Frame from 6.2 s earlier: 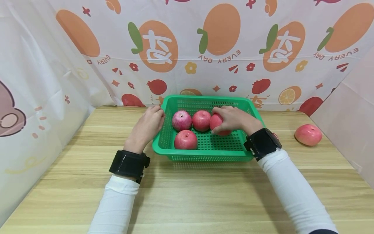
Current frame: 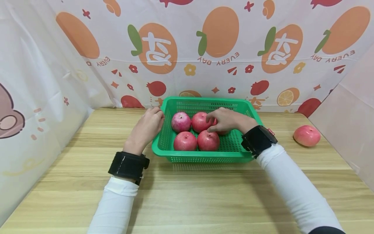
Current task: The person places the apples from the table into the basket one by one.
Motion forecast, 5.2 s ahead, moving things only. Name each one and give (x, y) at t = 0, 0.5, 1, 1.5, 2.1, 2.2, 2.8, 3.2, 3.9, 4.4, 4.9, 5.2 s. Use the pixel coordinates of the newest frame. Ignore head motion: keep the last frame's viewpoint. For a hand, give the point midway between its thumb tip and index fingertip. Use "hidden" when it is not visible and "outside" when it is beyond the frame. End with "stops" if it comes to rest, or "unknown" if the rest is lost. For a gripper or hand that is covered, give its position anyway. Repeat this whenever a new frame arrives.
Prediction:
right hand: (198, 128) (204, 125) (213, 120) (218, 120) (220, 119) (221, 119) (232, 116) (239, 115) (249, 113) (255, 114) (259, 115) (261, 117)

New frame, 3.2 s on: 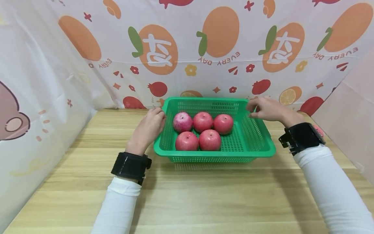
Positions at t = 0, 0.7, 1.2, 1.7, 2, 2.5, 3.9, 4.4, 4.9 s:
right hand: (240, 114) (250, 113) (256, 114) (260, 115) (262, 116) (268, 117) (283, 119) (287, 120) (291, 122)

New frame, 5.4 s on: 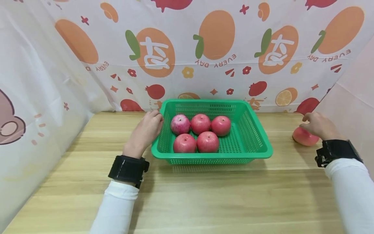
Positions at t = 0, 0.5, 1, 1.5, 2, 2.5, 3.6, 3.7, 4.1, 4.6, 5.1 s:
right hand: (293, 123) (294, 124) (294, 126) (294, 128) (293, 129) (291, 131) (290, 132) (290, 132) (292, 130) (292, 127) (291, 124)

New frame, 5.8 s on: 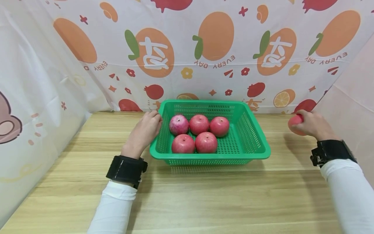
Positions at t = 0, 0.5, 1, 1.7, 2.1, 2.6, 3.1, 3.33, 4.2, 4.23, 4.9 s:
red apple: (300, 125) (297, 123) (295, 120) (287, 113) (283, 111) (278, 109) (273, 108) (270, 107) (260, 108) (260, 108) (253, 111)
right hand: (285, 119) (283, 118) (280, 116) (273, 107) (269, 107) (265, 104) (259, 104) (257, 104) (247, 106) (247, 106) (239, 109)

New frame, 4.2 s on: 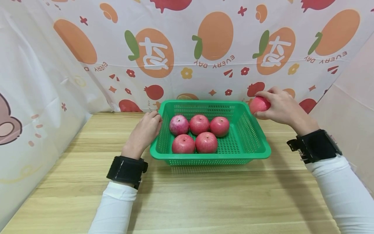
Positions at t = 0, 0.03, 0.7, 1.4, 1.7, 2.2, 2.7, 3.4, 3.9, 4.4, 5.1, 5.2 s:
red apple: (260, 107) (260, 107) (253, 110) (248, 113) (245, 115) (242, 118) (239, 121) (236, 124) (233, 126) (231, 127) (231, 131) (231, 131)
right hand: (247, 105) (247, 106) (239, 109) (233, 111) (231, 114) (228, 118) (224, 121) (220, 125) (217, 127) (214, 128) stops

